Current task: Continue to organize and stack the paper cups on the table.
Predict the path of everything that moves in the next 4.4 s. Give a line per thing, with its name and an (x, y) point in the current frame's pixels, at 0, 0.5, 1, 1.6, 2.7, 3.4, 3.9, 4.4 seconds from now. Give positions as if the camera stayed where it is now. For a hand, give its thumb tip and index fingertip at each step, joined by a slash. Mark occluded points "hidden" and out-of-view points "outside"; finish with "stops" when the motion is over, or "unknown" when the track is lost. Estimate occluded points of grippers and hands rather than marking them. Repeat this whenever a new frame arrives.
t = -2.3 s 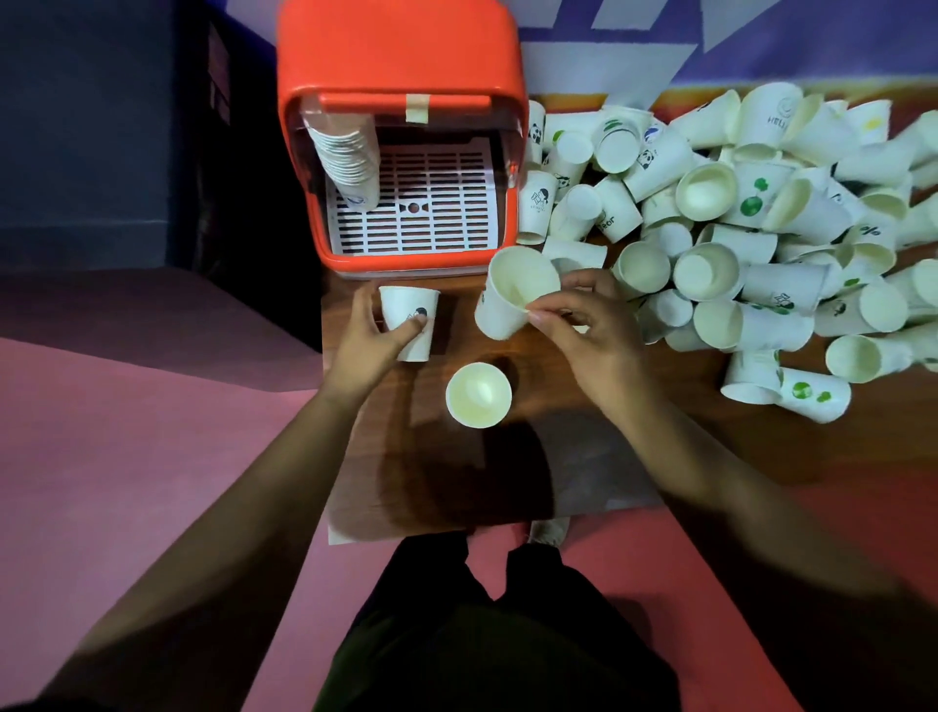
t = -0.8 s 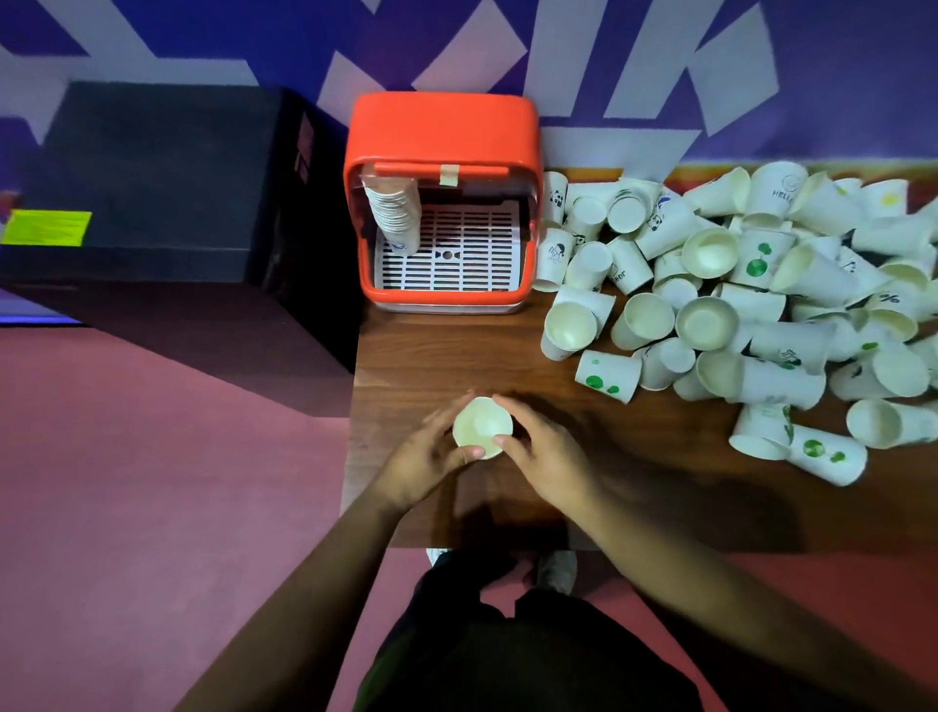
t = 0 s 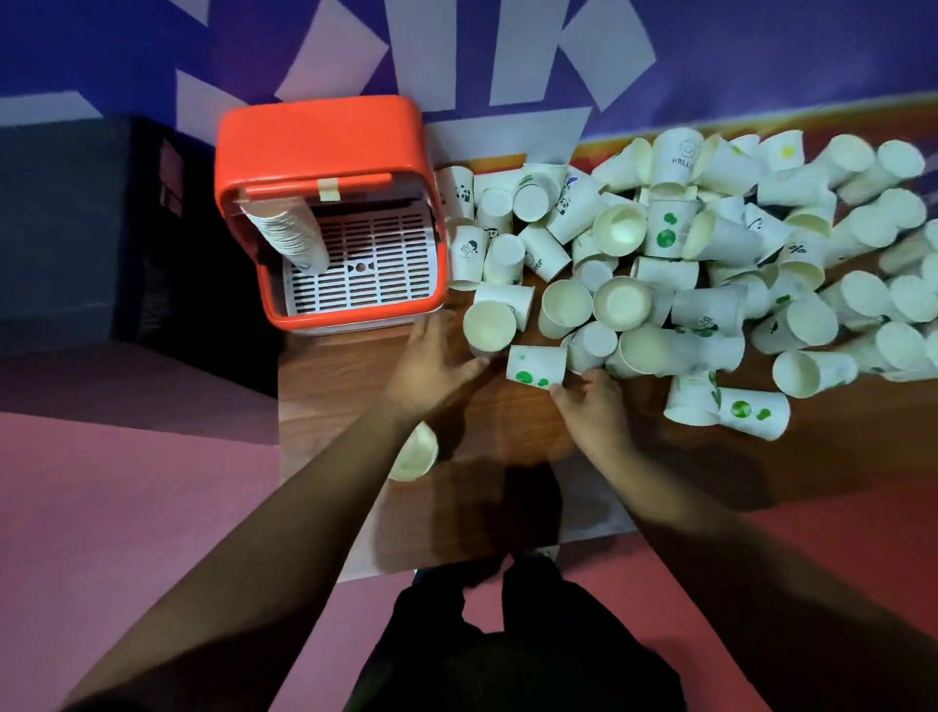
white paper cup: (488, 327) (493, 324) (400, 340) (310, 402) (397, 457) hidden hidden hidden
paper cup with green print: (536, 366) (536, 363) (494, 356) (397, 457) hidden hidden hidden hidden
paper cup with line drawing: (506, 301) (506, 301) (506, 301) (506, 301) (506, 301) (506, 301) (510, 305) (503, 328)
paper cup with blue print: (591, 346) (591, 346) (591, 346) (591, 346) (591, 346) (591, 346) (581, 349) (564, 360)
left hand: (486, 362)/(454, 315) (511, 349)/(478, 303) (431, 363)/(382, 321) (344, 426)/(292, 373) (406, 498)/(393, 422) (436, 371)/(426, 334) (491, 327)/(491, 272) (504, 352)/(492, 305)
right hand: (553, 388)/(577, 380) (554, 375)/(557, 380) (512, 376)/(530, 375) (398, 499)/(387, 430) (424, 475)/(415, 418) (566, 375)/(579, 355) (589, 369)/(594, 350) (587, 375)/(589, 367)

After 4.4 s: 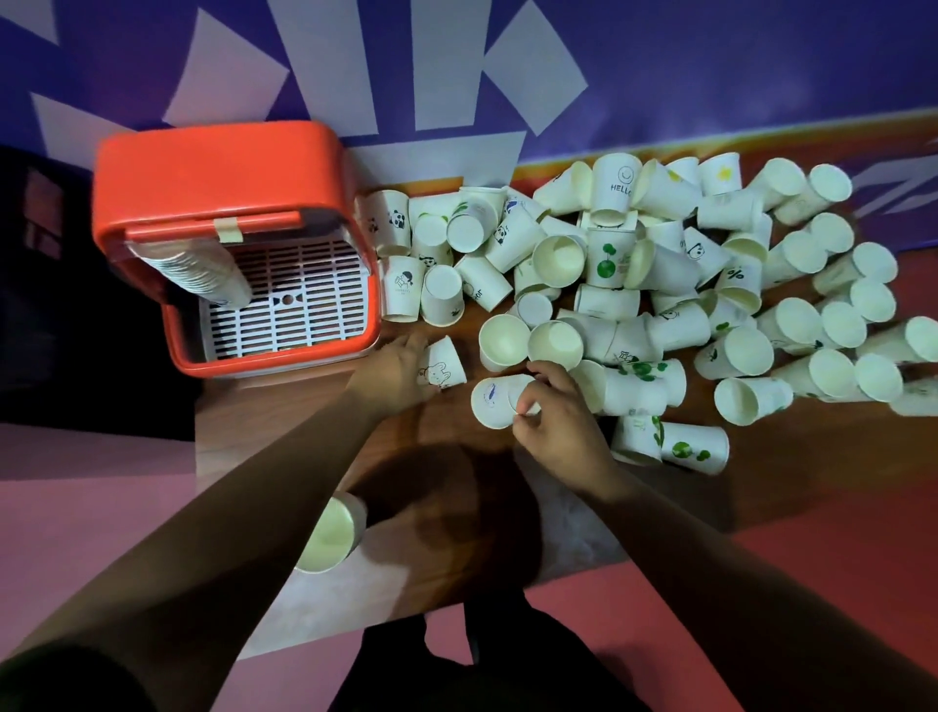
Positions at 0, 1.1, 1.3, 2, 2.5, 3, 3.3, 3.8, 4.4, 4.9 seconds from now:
paper cup with line drawing: (440, 364) (316, 534) (311, 552) hidden hidden hidden hidden hidden hidden hidden
paper cup with blue print: (501, 401) (408, 440) (396, 454) (306, 532) hidden hidden hidden hidden hidden hidden
paper cup with green print: (638, 436) (638, 436) (638, 436) (638, 436) (638, 436) (638, 436) (639, 436) (619, 460) (485, 468) (318, 539)
paper cup with green globe print: (693, 448) (693, 448) (693, 448) (693, 448) (693, 448) (693, 448) (691, 445) (686, 453) (668, 423) (447, 466)
left hand: (439, 392)/(426, 340) (332, 574)/(304, 493) (335, 606)/(311, 488) (308, 588)/(291, 502) (362, 536)/(348, 457) (595, 472)/(575, 463) (650, 437)/(601, 422) (664, 467)/(611, 449) (525, 497)/(469, 458) (341, 573)/(308, 499)
right hand: (522, 420)/(525, 412) (422, 448)/(424, 431) (410, 465)/(410, 446) (359, 519)/(348, 491) (481, 497)/(477, 476) (685, 475)/(698, 451) (708, 442)/(731, 439) (712, 456)/(721, 451) (674, 438)/(692, 437) (450, 484)/(462, 463)

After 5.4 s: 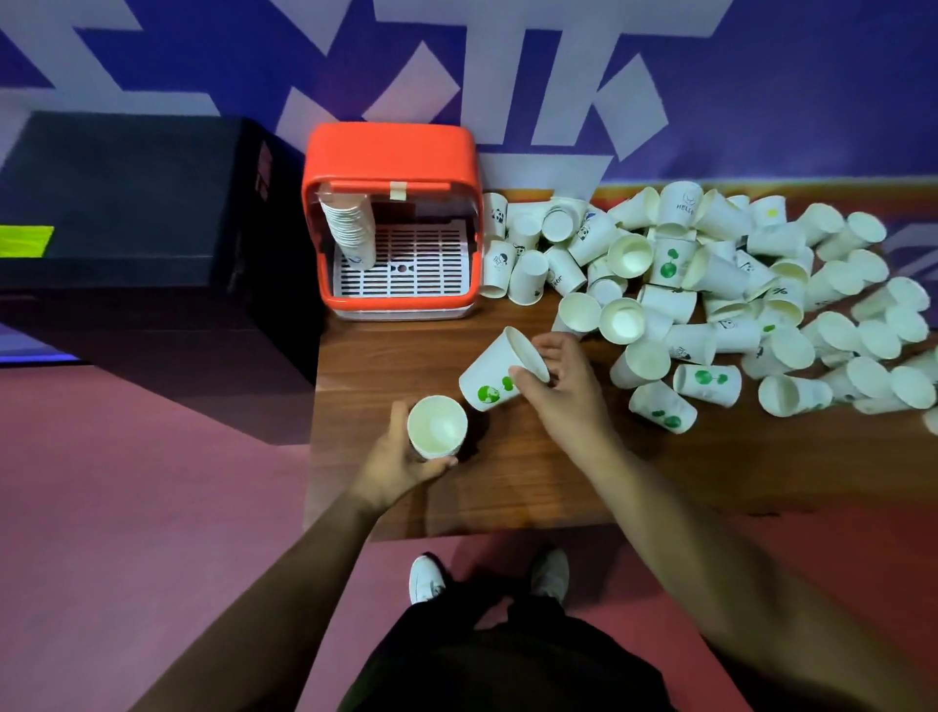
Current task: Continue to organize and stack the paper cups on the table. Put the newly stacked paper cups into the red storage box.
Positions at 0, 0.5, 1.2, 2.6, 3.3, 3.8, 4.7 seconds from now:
stack of white paper cups: (437, 433) (489, 417) (477, 332) (409, 235) stops
left hand: (453, 468)/(429, 411) (488, 448)/(475, 399) (493, 354)/(452, 329) (400, 245)/(396, 242) (394, 248)/(400, 236) (402, 275)/(401, 273) (668, 411)/(653, 411)
right hand: (514, 369)/(533, 342) (501, 391)/(514, 351) (497, 356)/(492, 321) (412, 256)/(422, 243) (408, 243)/(417, 246) (478, 264)/(486, 244) (689, 423)/(683, 429)

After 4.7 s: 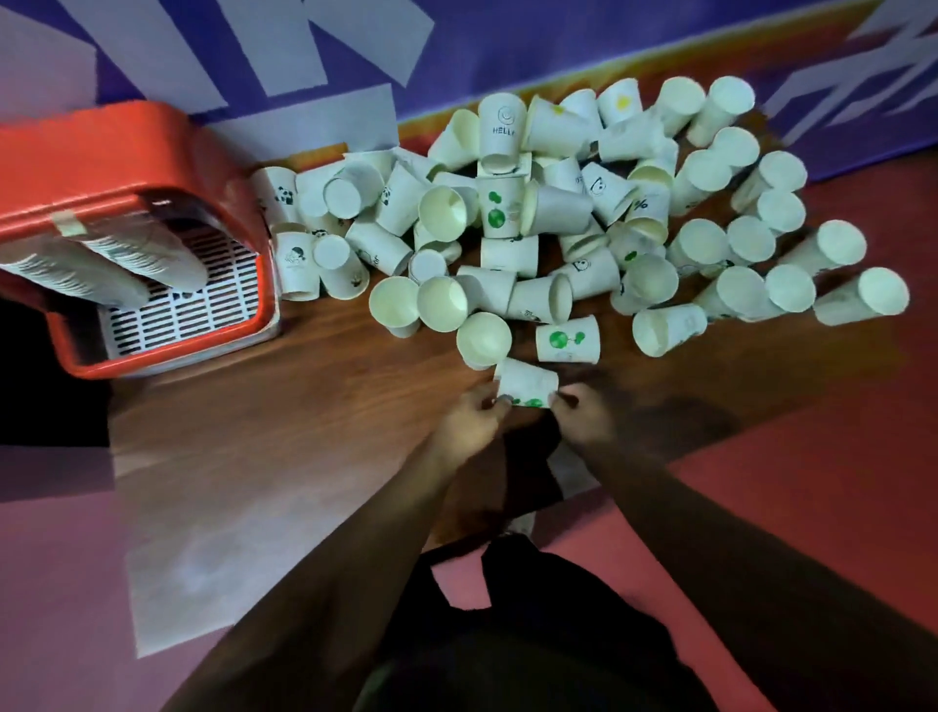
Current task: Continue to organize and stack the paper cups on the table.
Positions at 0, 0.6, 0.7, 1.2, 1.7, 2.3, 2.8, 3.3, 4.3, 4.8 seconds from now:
paper cup with green print: (525, 385) (511, 397) (518, 399) (528, 405) stops
paper cup with green globe print: (567, 341) (571, 341) (570, 341) (609, 329) (540, 395) hidden hidden hidden hidden hidden
white paper cup: (444, 302) (444, 302) (444, 302) (444, 302) (449, 329) (466, 349) (529, 415) hidden hidden hidden
white paper cup with small print: (484, 341) (484, 341) (484, 341) (484, 341) (484, 341) (484, 341) (543, 356) (572, 353) hidden hidden
paper cup with black cartoon print: (487, 289) (487, 289) (487, 289) (487, 289) (487, 289) (487, 289) (487, 289) (487, 289) (477, 322) (539, 374)
white paper cup with dark print: (539, 299) (539, 299) (539, 299) (539, 299) (539, 299) (539, 299) (539, 299) (539, 299) (556, 333) (561, 329)
left hand: (515, 398)/(510, 394) (531, 423)/(494, 374) (533, 430)/(496, 369) (519, 376)/(496, 357) (451, 363)/(415, 322) (472, 366)/(438, 332) (549, 436)/(520, 389) (471, 370)/(449, 350) (477, 354)/(452, 308) (528, 412)/(498, 347)
right hand: (551, 397)/(550, 402) (590, 339)/(602, 336) (587, 334)/(593, 341) (621, 337)/(633, 348) (545, 420)/(544, 414) (565, 352)/(575, 375) (563, 341)/(563, 352) (587, 365)/(599, 365) (570, 336)/(592, 326) (575, 338)/(591, 354)

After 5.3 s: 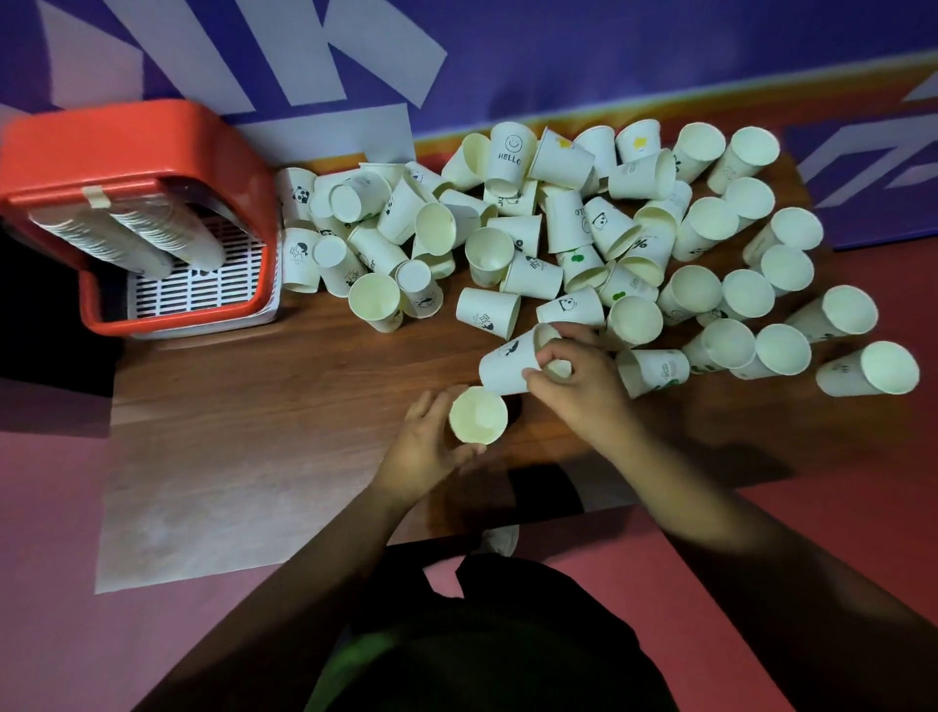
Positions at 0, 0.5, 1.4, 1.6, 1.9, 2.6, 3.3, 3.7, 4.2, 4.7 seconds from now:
white paper cup with dark print: (523, 361) (468, 400) hidden hidden hidden hidden hidden hidden hidden hidden
paper cup with black cartoon print: (375, 301) (375, 301) (360, 348) (363, 359) (420, 373) hidden hidden hidden hidden hidden
paper cup with black cartoon print: (488, 311) (488, 311) (479, 310) (483, 309) (492, 305) (503, 378) (465, 417) hidden hidden hidden
paper cup with faint green print: (652, 370) (652, 370) (652, 370) (652, 370) (652, 370) (652, 370) (652, 370) (643, 372) (627, 381) (614, 386)
left hand: (482, 449)/(467, 391) (375, 355)/(350, 321) (339, 355)/(339, 353) (345, 373)/(340, 358) (427, 409)/(412, 333) (440, 415)/(423, 362) (446, 436)/(451, 393) (503, 364)/(496, 341) (583, 338)/(579, 284) (576, 340)/(552, 301)
right hand: (526, 377)/(537, 370) (457, 437)/(474, 363) (492, 315)/(510, 327) (492, 317)/(506, 320) (504, 314)/(514, 330) (490, 403)/(524, 315) (453, 453)/(474, 380) (637, 410)/(654, 369) (628, 402)/(639, 358) (608, 403)/(636, 358)

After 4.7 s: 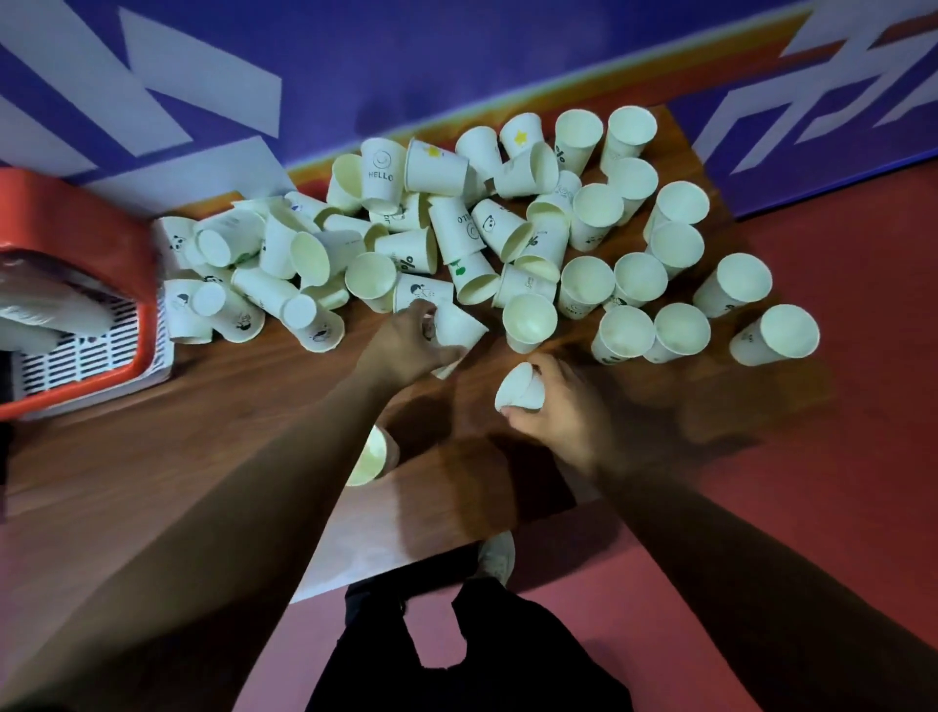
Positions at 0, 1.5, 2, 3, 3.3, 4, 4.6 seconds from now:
paper cup with smiley print: (454, 335) (305, 448) (330, 471) hidden hidden hidden hidden
white paper cup: (529, 321) (529, 321) (529, 321) (522, 316) (511, 327) (332, 431) hidden
paper cup with black cartoon print: (422, 292) (422, 292) (422, 292) (420, 293) (424, 303) (261, 360) (251, 435)
left hand: (462, 350)/(436, 312) (301, 482)/(293, 404) (310, 504)/(319, 438) (406, 308)/(403, 311) (399, 317)/(404, 321) (213, 368)/(211, 373) (206, 442)/(205, 431)
right hand: (502, 411)/(528, 359) (326, 437)/(350, 399) (321, 502)/(349, 437) (524, 340)/(527, 327) (519, 345)/(523, 340) (319, 454)/(322, 408) (308, 470)/(336, 409)

